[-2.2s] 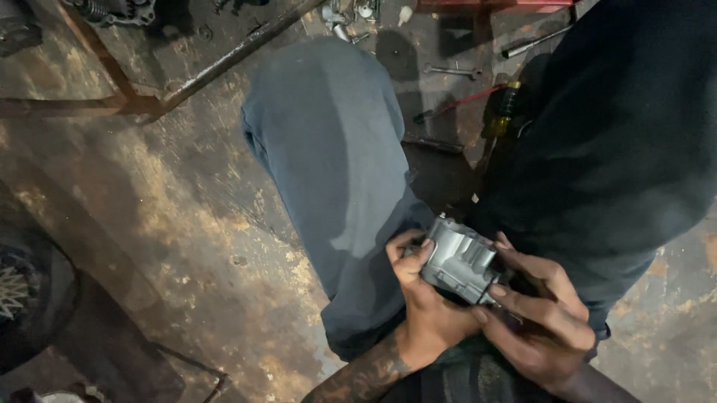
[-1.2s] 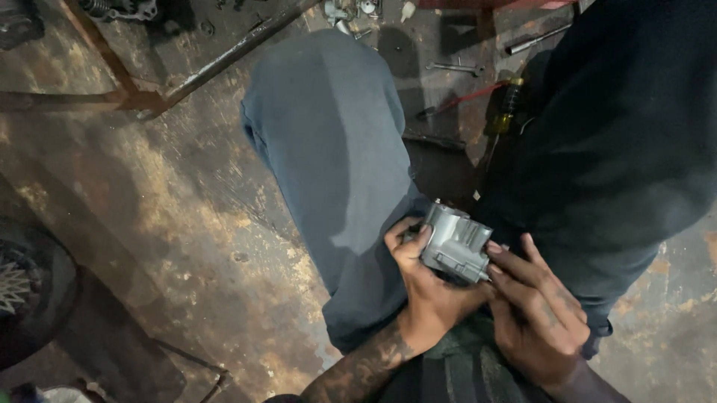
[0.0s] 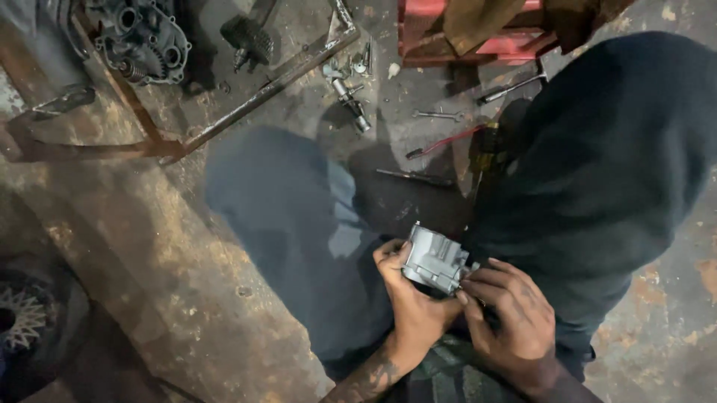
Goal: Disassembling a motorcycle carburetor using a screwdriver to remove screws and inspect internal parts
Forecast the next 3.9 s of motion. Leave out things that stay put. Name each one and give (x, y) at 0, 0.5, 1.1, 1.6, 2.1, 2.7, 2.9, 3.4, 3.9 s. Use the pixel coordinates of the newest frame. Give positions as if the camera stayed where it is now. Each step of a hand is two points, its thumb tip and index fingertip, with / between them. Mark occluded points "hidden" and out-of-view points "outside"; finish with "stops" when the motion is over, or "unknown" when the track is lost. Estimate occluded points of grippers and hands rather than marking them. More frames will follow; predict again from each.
silver carburetor body: (435, 260) (407, 230) (358, 222) (327, 233) (355, 210) (370, 192) (358, 171) (341, 142) (326, 152)
yellow and black screwdriver: (482, 161) (482, 161) (482, 161) (482, 161) (482, 161) (483, 167) (479, 171) (634, 182) (524, 356)
left hand: (467, 291)/(407, 247) (439, 254)/(386, 221) (383, 225)/(340, 221) (341, 244)/(309, 231) (366, 223)/(332, 208) (412, 220)/(343, 173) (403, 201)/(334, 159) (386, 157)/(305, 137) (372, 164)/(291, 159)
right hand: (463, 292)/(468, 284) (436, 252)/(438, 242) (447, 126)/(454, 119) (452, 150)/(456, 142) (520, 150)/(527, 141) (484, 141)/(505, 135) (487, 138)/(503, 120) outside (695, 219)/outside

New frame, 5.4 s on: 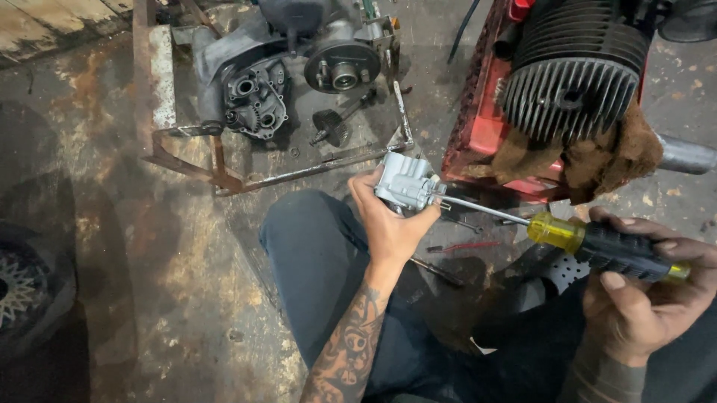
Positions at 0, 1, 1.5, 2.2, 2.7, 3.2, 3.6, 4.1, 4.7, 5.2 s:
right hand: (610, 272)/(670, 253) (620, 269)/(660, 230) (617, 266)/(635, 223) (621, 246)/(637, 212) (633, 262)/(663, 213) (625, 254)/(657, 209) (618, 260)/(640, 220) (624, 269)/(635, 218) (617, 256)/(639, 220) (598, 271)/(633, 213)

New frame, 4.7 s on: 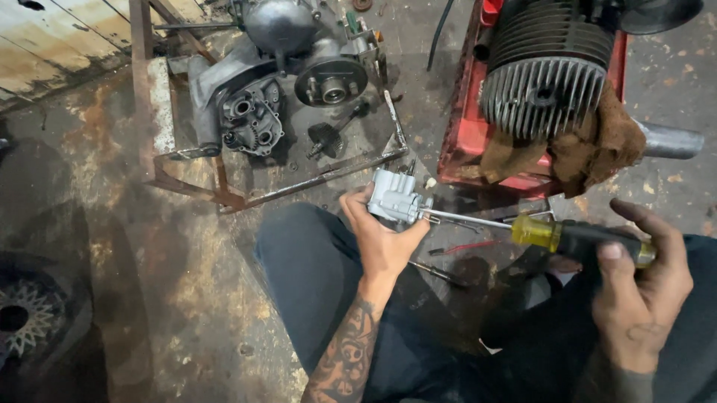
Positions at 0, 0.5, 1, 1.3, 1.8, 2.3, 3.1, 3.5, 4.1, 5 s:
silver carburetor body: (395, 197) (393, 196) (392, 198) (392, 196) (390, 197) (388, 194) (389, 195) (389, 196) (388, 193) (418, 217)
yellow and black screwdriver: (539, 233) (541, 236) (546, 232) (542, 233) (536, 229) (526, 232) (526, 233) (526, 231) (526, 227) (539, 226)
left hand: (422, 214)/(374, 196) (419, 215)/(372, 193) (419, 213)/(370, 194) (418, 212)/(370, 193) (416, 212)/(368, 191) (413, 211)/(364, 190) (415, 208)/(364, 192) (415, 211)/(363, 191) (414, 208)/(363, 191) (421, 237)/(405, 201)
right hand: (606, 247)/(627, 209) (586, 265)/(619, 203) (588, 268)/(616, 208) (611, 269)/(605, 222) (580, 261)/(597, 221) (595, 256)/(612, 217) (599, 268)/(612, 229) (607, 269)/(610, 233) (586, 258)/(603, 230) (568, 223)/(599, 206)

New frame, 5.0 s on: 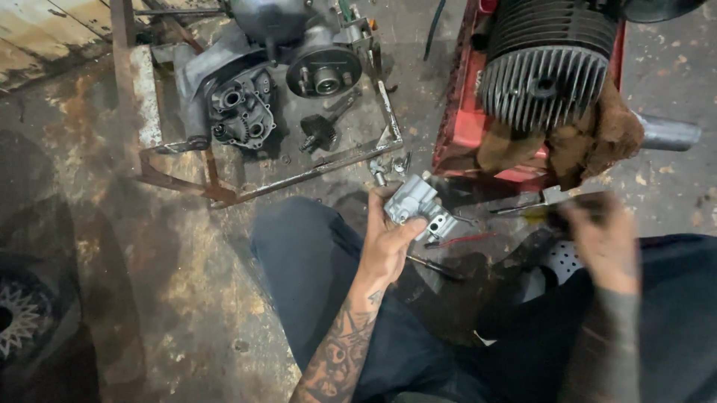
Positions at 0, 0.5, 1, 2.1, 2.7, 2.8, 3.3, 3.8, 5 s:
silver carburetor body: (416, 206) (448, 235) (447, 217) (469, 229) (428, 227) (430, 228) (427, 241) (430, 248) (422, 255)
yellow and black screwdriver: (542, 216) (497, 247) (458, 274) stops
left hand: (419, 226)/(402, 189) (453, 257)/(430, 215) (437, 246)/(432, 196) (436, 235)/(455, 205) (430, 262)/(404, 209) (432, 263)/(404, 215) (433, 283)/(401, 244) (440, 287)/(400, 257) (430, 288)/(388, 267)
right hand: (566, 210)/(598, 193) (478, 242)/(487, 233) (465, 204)/(465, 186) (448, 268)/(480, 202) (481, 284)/(494, 257) (480, 280)/(490, 268) (485, 270)/(483, 276) (508, 269)/(513, 283) (487, 281)/(476, 269)

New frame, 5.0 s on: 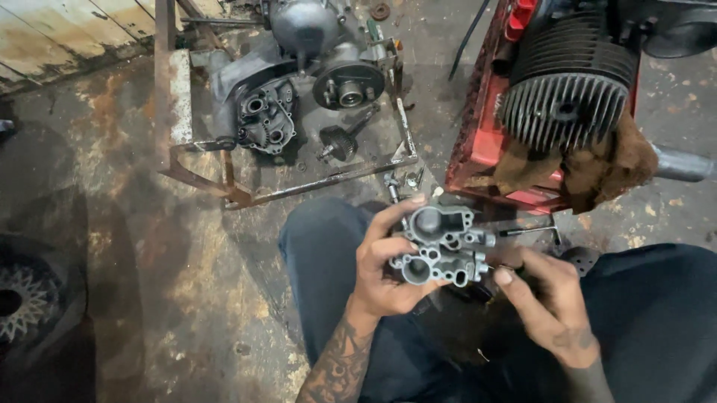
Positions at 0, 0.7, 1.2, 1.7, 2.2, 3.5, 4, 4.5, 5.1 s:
silver carburetor body: (440, 246) (465, 254) (479, 245) (484, 243) (479, 257) (443, 319) (439, 299) (423, 295) (394, 288)
left hand: (448, 276)/(410, 251) (460, 280)/(435, 262) (449, 250)/(453, 206) (447, 242)/(448, 203) (469, 281)/(468, 244) (438, 328)/(437, 309) (428, 300)/(434, 289) (409, 308)/(416, 288) (383, 295)/(386, 280)
right hand: (501, 276)/(490, 265) (527, 270)/(522, 265) (454, 285)/(504, 202) (453, 274)/(513, 206) (463, 291)/(498, 210) (428, 349)/(454, 287) (428, 326)/(451, 271) (414, 315)/(431, 258) (448, 240)/(448, 232)

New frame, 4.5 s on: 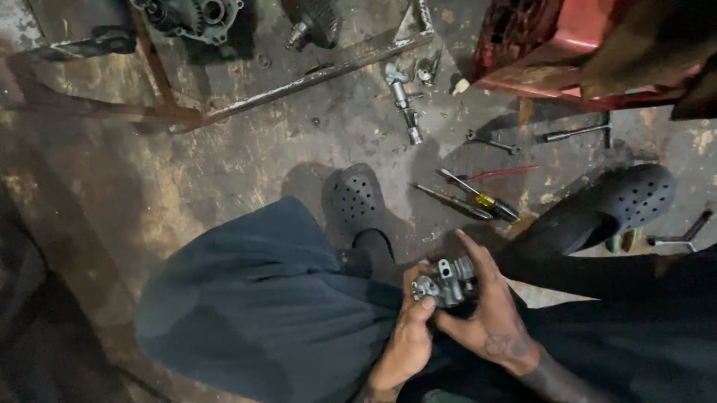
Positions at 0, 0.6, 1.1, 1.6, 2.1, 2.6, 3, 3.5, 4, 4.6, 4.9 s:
silver carburetor body: (445, 283) (405, 266) (407, 263) (381, 255) (399, 281) (431, 322) (378, 280) (321, 264) (302, 326) (303, 316) (299, 317)
small metal screw: hidden hidden hidden hidden (484, 178) (528, 381) (459, 167) hidden hidden hidden hidden
left hand: (427, 302)/(433, 266) (391, 279)/(393, 253) (396, 278)/(396, 257) (380, 279)/(371, 248) (403, 328)/(386, 263) (437, 369)/(421, 300) (378, 303)/(363, 261) (314, 295)/(303, 251) (279, 344)/(274, 333) (302, 345)/(281, 316) (301, 344)/(279, 319)
right hand: (435, 314)/(456, 232) (468, 173)/(467, 161) (433, 136)/(436, 122) (425, 125)/(426, 119) (487, 194)/(532, 122) (521, 372)/(562, 383) (465, 182)/(463, 166) (448, 160)/(450, 155) (425, 148)/(425, 141) (425, 150)/(429, 142) (390, 171)/(411, 152)

